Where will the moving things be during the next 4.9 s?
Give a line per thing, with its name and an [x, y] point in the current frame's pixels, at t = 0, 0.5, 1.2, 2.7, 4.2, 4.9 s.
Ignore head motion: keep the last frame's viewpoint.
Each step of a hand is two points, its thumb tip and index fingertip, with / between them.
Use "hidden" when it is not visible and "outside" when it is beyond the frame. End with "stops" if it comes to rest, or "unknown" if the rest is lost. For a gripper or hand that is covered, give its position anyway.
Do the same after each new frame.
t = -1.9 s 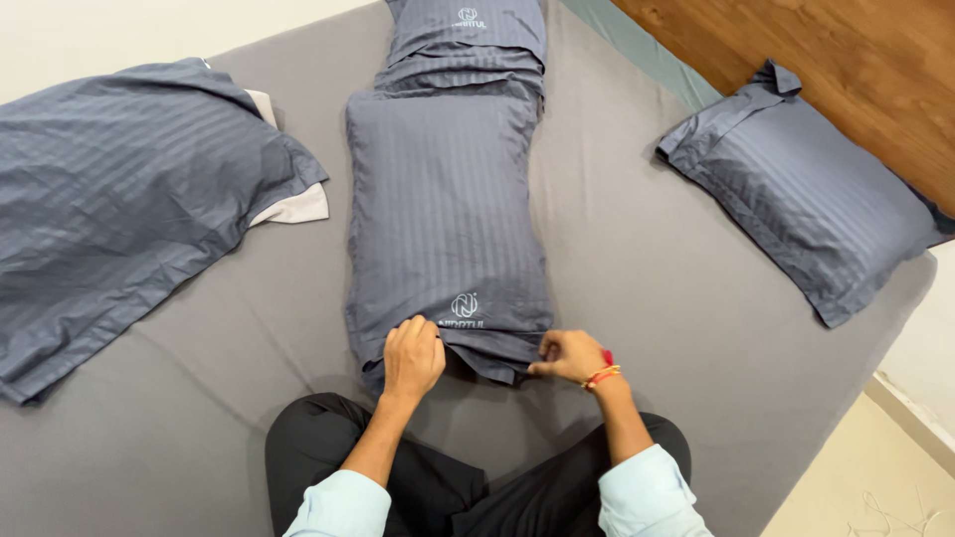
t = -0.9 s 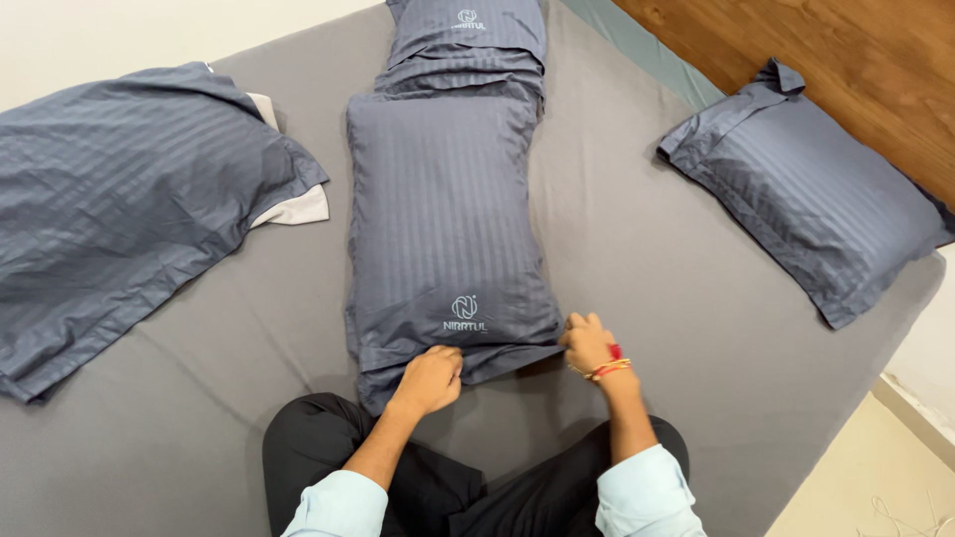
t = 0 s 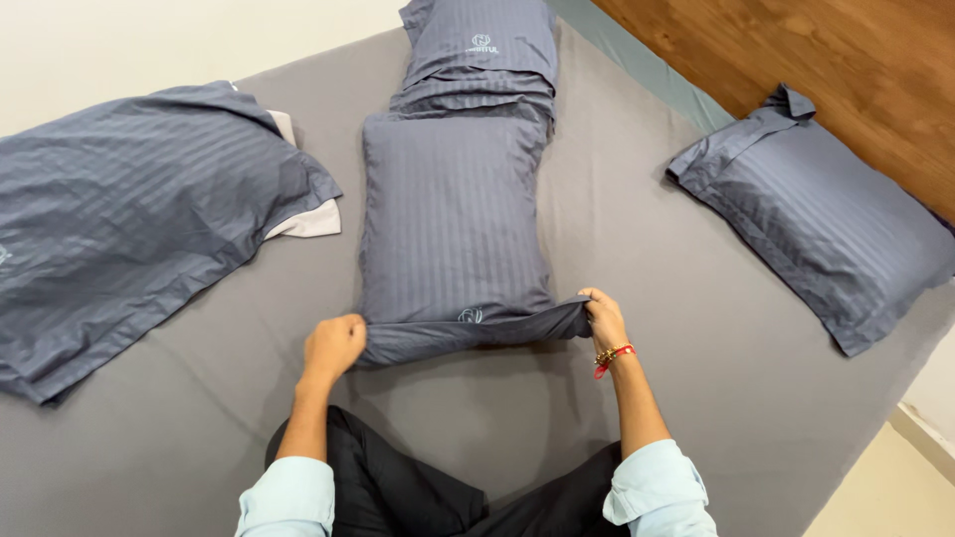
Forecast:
left hand: [358, 323]/[363, 322] [402, 369]/[383, 348] [373, 304]/[374, 302] [457, 398]/[437, 348] [342, 325]/[333, 304] [470, 335]/[452, 314]
right hand: [589, 304]/[580, 301] [593, 280]/[588, 283] [602, 278]/[601, 280] [522, 332]/[530, 330] [549, 283]/[563, 285] [475, 359]/[491, 311]

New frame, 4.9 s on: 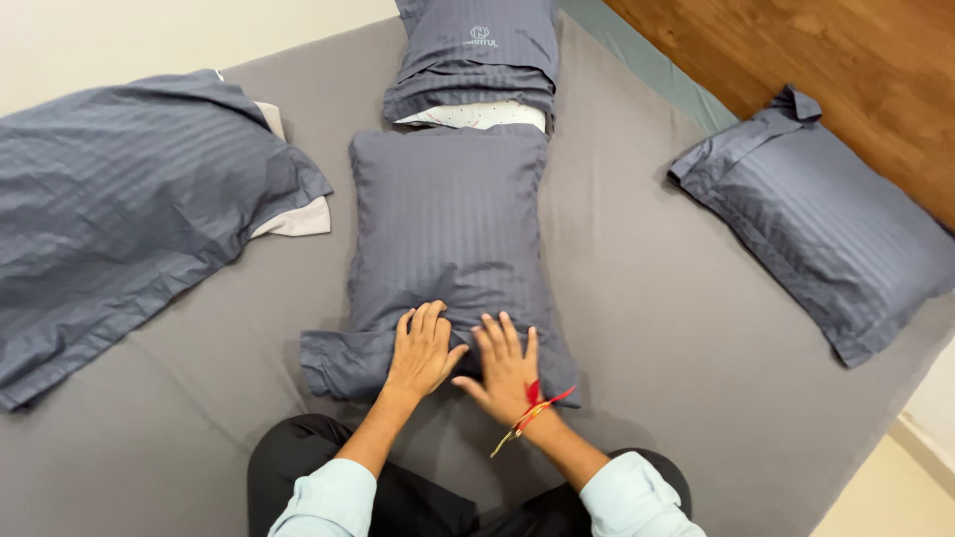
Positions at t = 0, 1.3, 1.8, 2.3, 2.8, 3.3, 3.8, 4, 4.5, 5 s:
pillow in blue-grey striped case: [448, 260] [451, 260] [458, 262] [459, 254] [452, 256] [459, 260] [459, 255] [457, 245] [459, 260] [454, 299]
left hand: [463, 348]/[445, 326] [469, 334]/[446, 337] [339, 371]/[348, 321] [347, 407]/[341, 375] [328, 371]/[312, 384] [475, 352]/[460, 290] [478, 348]/[463, 288] [476, 355]/[461, 295] [470, 354]/[427, 288] [422, 404]/[403, 309]
right hand: [468, 375]/[485, 326] [466, 359]/[478, 309] [490, 338]/[517, 286] [494, 331]/[524, 281] [491, 331]/[520, 280] [493, 334]/[519, 284] [478, 341]/[485, 289] [479, 342]/[484, 294] [492, 344]/[538, 280] [502, 380]/[549, 313]

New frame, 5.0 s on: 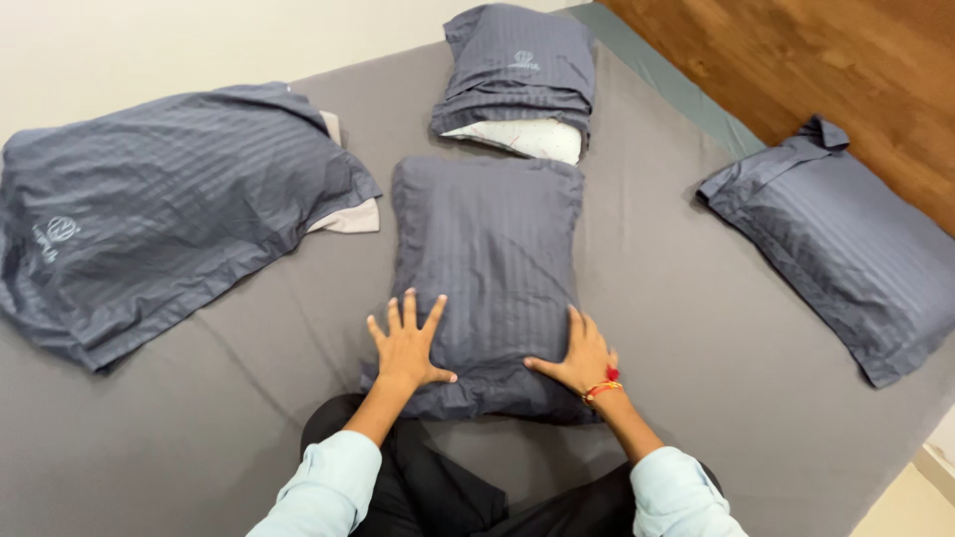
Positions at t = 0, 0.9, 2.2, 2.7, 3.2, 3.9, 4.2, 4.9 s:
pillow in blue-grey striped case: [486, 286] [490, 276] [489, 272] [488, 292] [489, 291] [490, 301] [490, 308] [529, 284]
left hand: [452, 382]/[440, 292] [510, 312]/[488, 259] [498, 329]/[487, 273] [498, 363]/[491, 296] [497, 369]/[487, 303] [456, 315]/[404, 287] [447, 290]/[428, 269] [463, 231]/[447, 206]
right hand: [528, 364]/[574, 306] [492, 268]/[503, 236] [500, 298]/[516, 255] [498, 317]/[513, 276] [501, 321]/[517, 279] [549, 314]/[584, 289] [547, 305]/[548, 305] [486, 371]/[475, 368]

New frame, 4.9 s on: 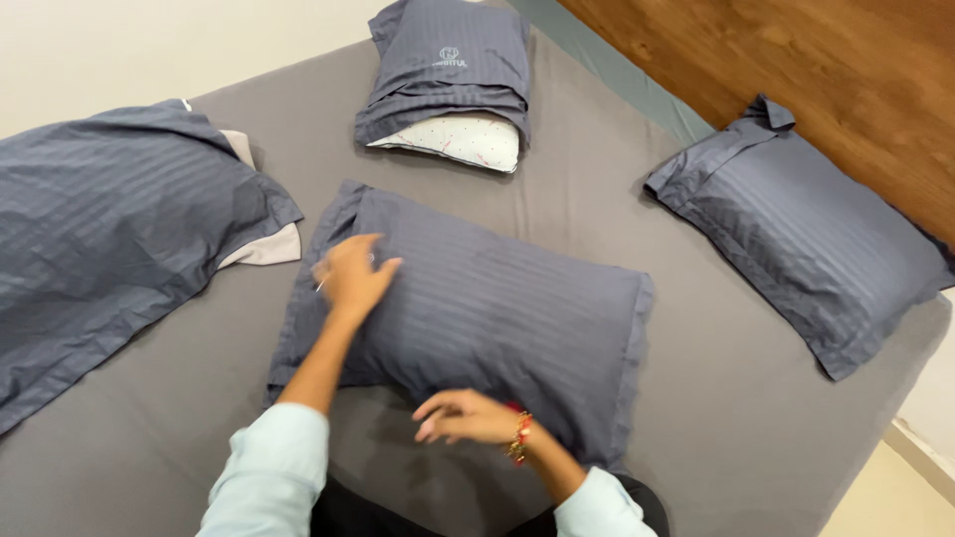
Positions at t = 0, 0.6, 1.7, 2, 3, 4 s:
pillow in blue-grey striped case: [472, 318] [473, 328] [613, 118] [638, 135] stops
blue-grey striped pillowcase: [449, 63] [449, 63] [449, 63] [449, 63] [427, 100] [420, 231]
white patterned pillow: [457, 139] [457, 139] [457, 139] [457, 139] [434, 194] [469, 370]
left hand: [398, 264]/[378, 238] [352, 299]/[328, 309] [544, 132]/[543, 94] [488, 208]/[479, 168] [389, 224]/[348, 203] [351, 291]/[339, 300]
right hand: [430, 423]/[420, 417] [574, 369]/[617, 370] [669, 200]/[697, 196] [623, 206]/[653, 196] [472, 202]/[464, 185] [478, 321]/[503, 280]

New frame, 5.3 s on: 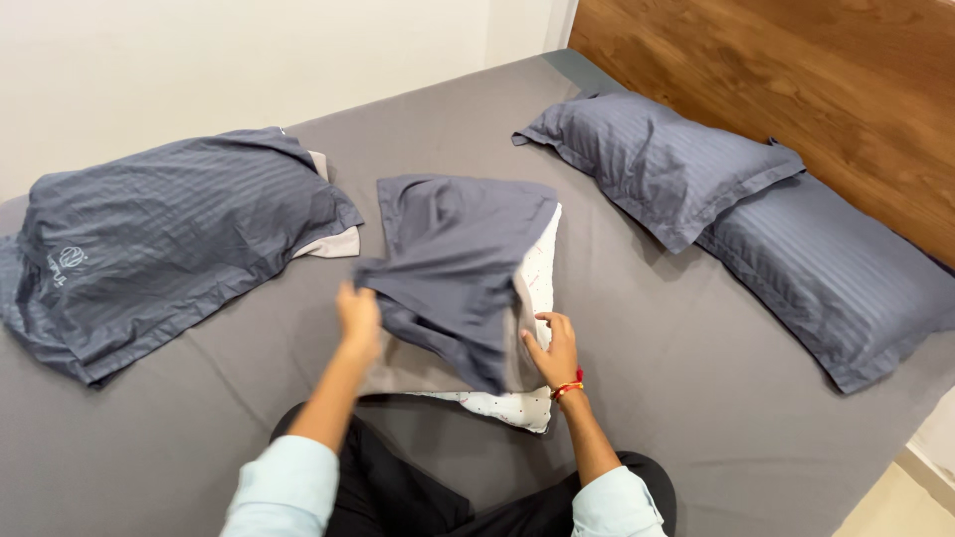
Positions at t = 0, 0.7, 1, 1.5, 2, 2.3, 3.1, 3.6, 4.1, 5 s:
blue-grey striped pillowcase: [457, 268] [285, 307] [254, 333] [231, 333] stops
beige pillow protector: [436, 365] [452, 322] [443, 325] [462, 317] [467, 315] [520, 313] [516, 323] [527, 329] [536, 340] [539, 348]
left hand: [368, 286]/[364, 278] [120, 369]/[79, 386] [362, 326]/[333, 287] [246, 328]/[213, 322] [397, 315]/[389, 301] [451, 314]/[446, 294] [450, 321]/[468, 305] [502, 328]/[505, 318] [446, 305]/[451, 290] [446, 311]/[448, 302]
right hand: [525, 333]/[539, 318] [550, 325]/[553, 320] [509, 336]/[511, 320] [594, 326]/[593, 315] [546, 329]/[547, 322] [597, 320]/[619, 289] [533, 337]/[528, 339] [532, 342]/[545, 312] [562, 334]/[563, 319] [564, 329]/[567, 327]

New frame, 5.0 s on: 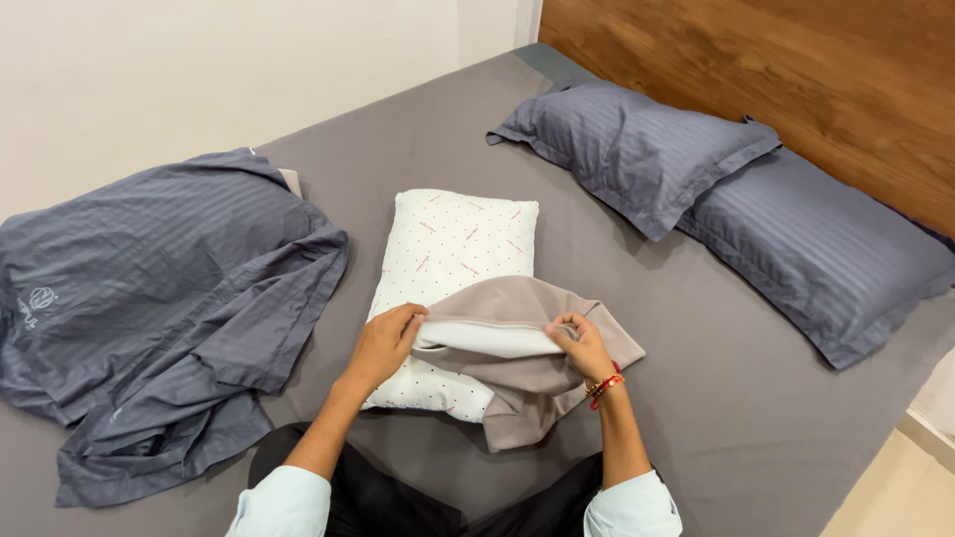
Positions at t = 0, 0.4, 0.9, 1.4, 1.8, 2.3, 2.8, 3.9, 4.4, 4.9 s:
beige pillow protector: [522, 351] [520, 350] [518, 348] [523, 349] [520, 347] [529, 359] [494, 232] [464, 394] [415, 234] [461, 299]
left hand: [422, 321]/[424, 312] [403, 324]/[406, 315] [419, 338]/[421, 328] [429, 344]/[429, 334] [424, 340]/[425, 330] [424, 391]/[419, 363] [405, 180]/[402, 119] [370, 479]/[381, 453] [303, 192]/[302, 163] [377, 347]/[357, 318]
right hand: [547, 329]/[551, 326] [575, 342]/[585, 321] [585, 326]/[583, 334] [557, 349]/[561, 326] [560, 351]/[562, 331] [647, 413]/[635, 413] [578, 232]/[589, 194] [585, 485]/[573, 464] [538, 234]/[538, 200] [569, 353]/[590, 332]

